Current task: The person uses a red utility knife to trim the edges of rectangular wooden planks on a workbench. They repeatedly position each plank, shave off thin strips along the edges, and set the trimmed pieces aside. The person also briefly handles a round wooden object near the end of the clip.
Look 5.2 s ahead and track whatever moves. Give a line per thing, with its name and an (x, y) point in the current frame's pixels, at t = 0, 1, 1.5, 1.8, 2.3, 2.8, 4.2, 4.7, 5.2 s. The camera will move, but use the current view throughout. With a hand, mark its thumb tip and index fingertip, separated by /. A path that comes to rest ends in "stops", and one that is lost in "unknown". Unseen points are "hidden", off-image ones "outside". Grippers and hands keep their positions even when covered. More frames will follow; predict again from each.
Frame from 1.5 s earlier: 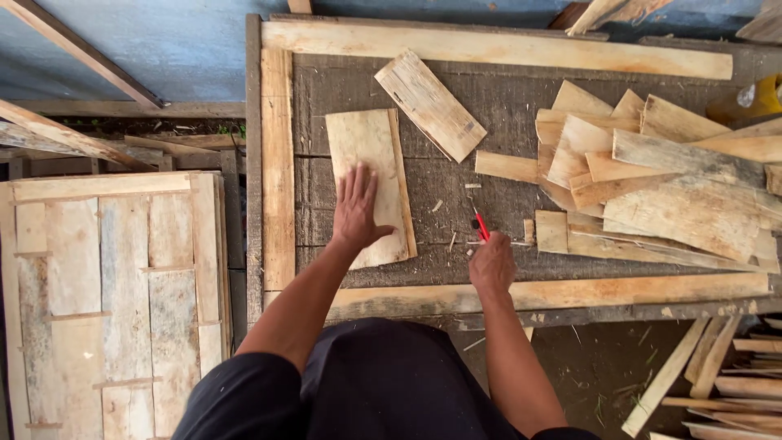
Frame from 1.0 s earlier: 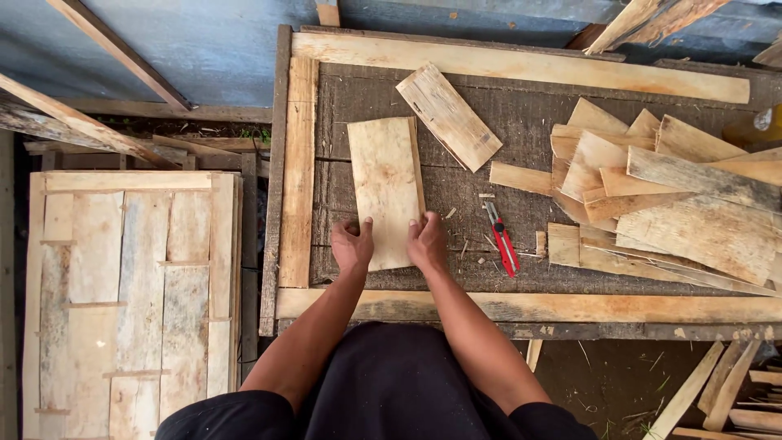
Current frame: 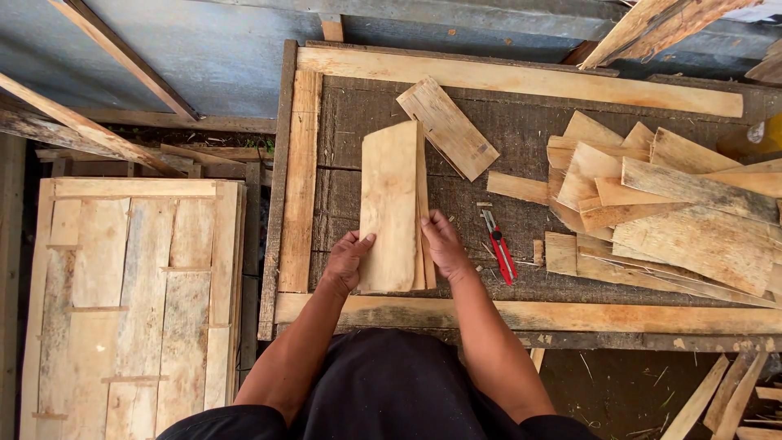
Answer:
red utility knife: (500, 249) (500, 249) (491, 236) (491, 235) (419, 233) (418, 239) (474, 250) stops
wide pale wooden plank: (390, 207) (377, 210) (307, 212) (312, 206) (312, 206) (312, 206) (320, 209) (314, 200) (313, 201)
wide orange-stained wooden plank: (422, 214) (395, 212) (382, 211) stops
thin wooden offcut strip: hidden (434, 190) (424, 194) (424, 194) (424, 194) (424, 194) (494, 210) (652, 410) hidden
left hand: (371, 232)/(368, 235) (353, 232)/(348, 242) (299, 238)/(293, 244) (371, 256)/(347, 228) (402, 283)/(405, 233) (404, 281)/(404, 233) (328, 260)/(299, 245) (329, 265)/(302, 260) (325, 272)/(308, 272)
right hand: (422, 219)/(418, 220) (427, 215)/(429, 213) (484, 256)/(510, 240) (498, 249)/(506, 244) (425, 256)/(429, 227) (428, 258)/(427, 226) (463, 267)/(463, 266) (586, 362)/(588, 361) (480, 273)/(481, 268)

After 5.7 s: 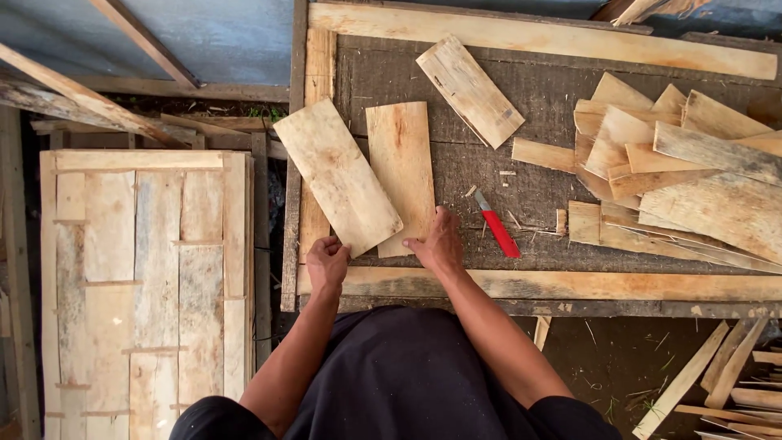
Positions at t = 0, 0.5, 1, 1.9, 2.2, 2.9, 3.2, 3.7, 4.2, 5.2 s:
wide pale wooden plank: (338, 177) (403, 180) (477, 126) (335, 132) (315, 93) (259, 113) (255, 132) (347, 95) (414, 88) (413, 84)
wide orange-stained wooden plank: (403, 177) (399, 178) (395, 178) (398, 196) (398, 196) (398, 196) (398, 196) (480, 172) (539, 126) (539, 126)
small wooden plank with dark marks: (470, 92) (470, 92) (470, 92) (461, 86) (461, 90) (400, 156) (403, 150) (506, 120) (571, 114) (498, 71)
left hand: (347, 246)/(335, 242) (384, 249)/(385, 238) (401, 225)/(367, 203) (294, 161)/(296, 159) (282, 132)/(285, 132) (236, 167)/(241, 169) (234, 184)/(237, 183) (316, 130)/(317, 130) (385, 110)/(383, 111) (353, 115)/(346, 101)
right hand: (403, 243)/(442, 206) (437, 225)/(433, 219) (518, 162)/(511, 157) (458, 135)/(483, 82) (456, 136)/(487, 81) (407, 201)/(421, 155) (405, 194)/(424, 152) (480, 158)/(536, 130) (538, 150)/(609, 129) (472, 104)/(502, 89)

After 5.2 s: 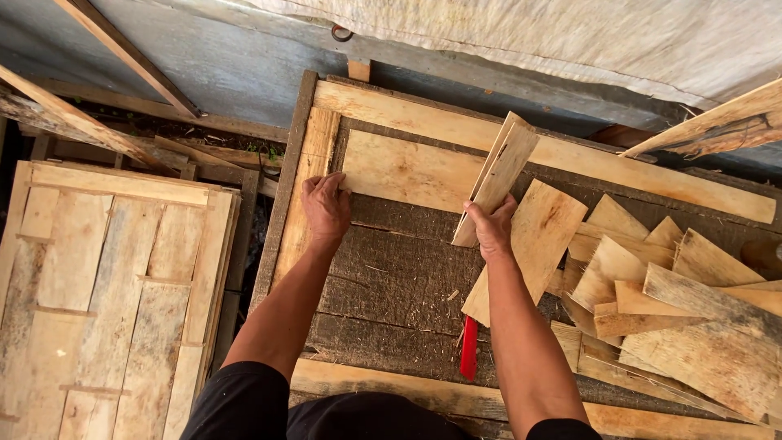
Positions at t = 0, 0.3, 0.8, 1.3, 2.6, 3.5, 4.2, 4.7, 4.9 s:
wide pale wooden plank: (413, 171) (411, 171) (407, 160) (405, 156) stops
small wooden plank with dark marks: (499, 181) (497, 180) (497, 175) (491, 171) (491, 175) (479, 175) stops
small brownish wooden plank: (489, 165) (487, 165) (488, 159) (481, 154) (479, 155) (461, 157) stops
left hand: (346, 190)/(342, 175) (347, 189)/(341, 173) (342, 183)/(339, 168) (342, 188)/(342, 170) (344, 185)/(339, 165) (362, 158)/(336, 108) (361, 177)/(332, 125) stops
right hand: (467, 202)/(501, 188) (465, 204)/(499, 189) (465, 201)/(495, 182) (463, 195)/(491, 177) (465, 201)/(494, 177) (452, 202)/(489, 174) stops

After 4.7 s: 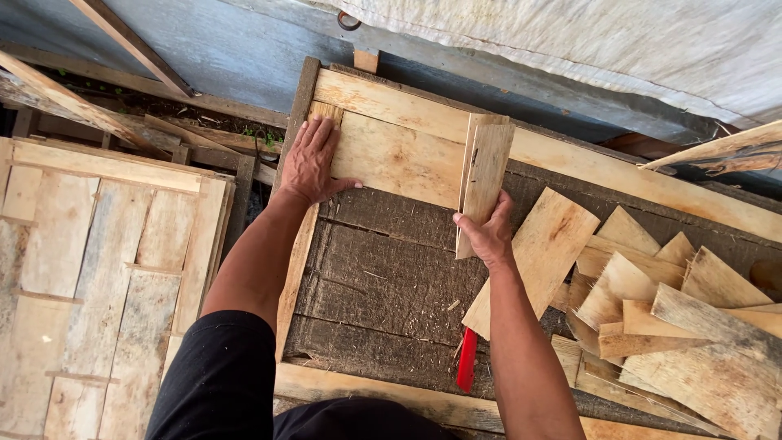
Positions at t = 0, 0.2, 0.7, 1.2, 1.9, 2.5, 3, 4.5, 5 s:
small wooden plank with dark marks: (486, 188) (487, 189) (487, 223) (450, 276) (375, 293) (363, 287) (363, 281) (384, 263) (384, 263)
small brownish wooden plank: (468, 169) (468, 168) (468, 196) (425, 242) (322, 265) hidden hidden (345, 241) (345, 241)
left hand: (362, 187)/(335, 124) (362, 186)/(334, 122) (287, 242)/(280, 222) (313, 347)/(260, 316) (310, 342)/(263, 339) (308, 337)/(267, 334) (304, 336)/(277, 324) (284, 321)/(293, 291) (283, 325)/(291, 294)
right hand: (457, 216)/(497, 186) (458, 217)/(496, 188) (456, 259)/(496, 219) (431, 311)/(466, 261) (395, 325)/(398, 270) (385, 317)/(382, 262) (386, 315)/(386, 259) (323, 149)/(338, 96) (314, 141)/(340, 86)

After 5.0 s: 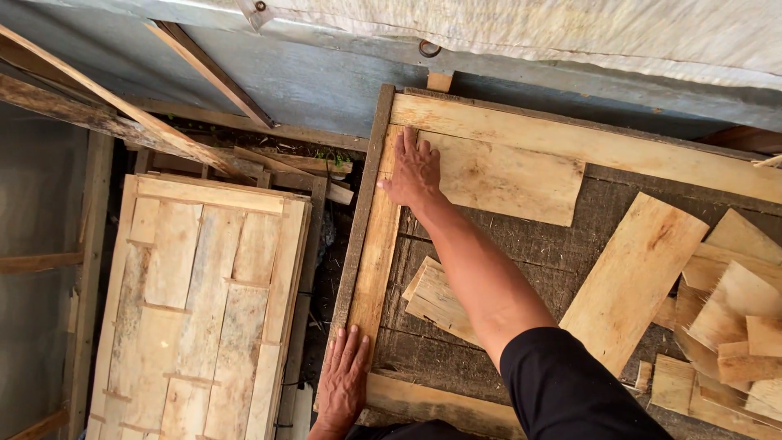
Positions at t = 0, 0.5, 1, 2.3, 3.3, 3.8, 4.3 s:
wide orange-stained wooden plank: (633, 282) (633, 282) (633, 282) (633, 282) (633, 282) (618, 281) (583, 279)
small wooden plank with dark marks: (451, 302) (451, 302) (465, 315) (458, 230) (462, 235) stops
small brownish wooden plank: (415, 280) (415, 280) (415, 280) (415, 280) (415, 280) (460, 308) (456, 321)
left hand: (358, 366)/(365, 334) (367, 351)/(362, 328) (376, 325)/(368, 317) (377, 257)/(402, 229) (393, 255)/(395, 227) (422, 313)/(404, 278) (400, 321)/(399, 305)
right hand: (381, 184)/(404, 130) (439, 235)/(450, 198) (491, 360)/(497, 309) (496, 246)/(504, 213) (516, 269)/(545, 246) (551, 316)/(638, 321) (547, 343)/(634, 314)

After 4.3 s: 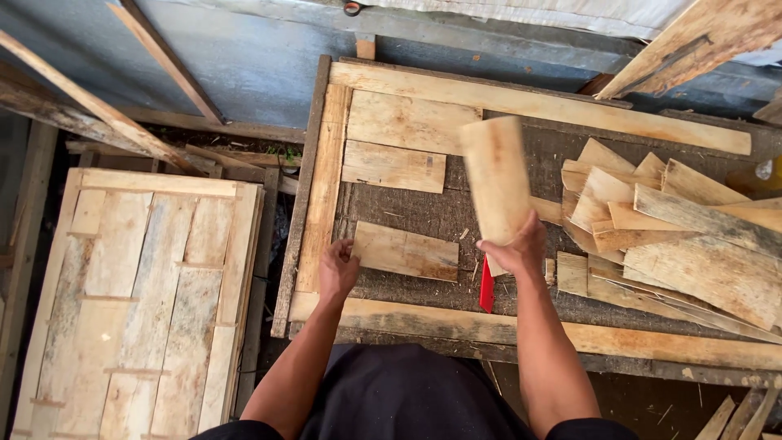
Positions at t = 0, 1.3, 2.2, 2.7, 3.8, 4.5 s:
wide orange-stained wooden plank: (500, 193) (406, 217) (413, 216) stops
small brownish wooden plank: (406, 252) (410, 268) (410, 268) (413, 271) (399, 266) (400, 273)
left hand: (356, 257)/(354, 244) (348, 244)/(349, 227) (344, 245)/(340, 222) (362, 286)/(360, 281) (341, 271)/(341, 266) (346, 277)/(344, 276)
right hand: (479, 246)/(540, 210) (451, 254)/(464, 188) (458, 251)/(484, 207) (455, 275)/(468, 256) (449, 274)/(455, 263) (453, 277)/(455, 271)

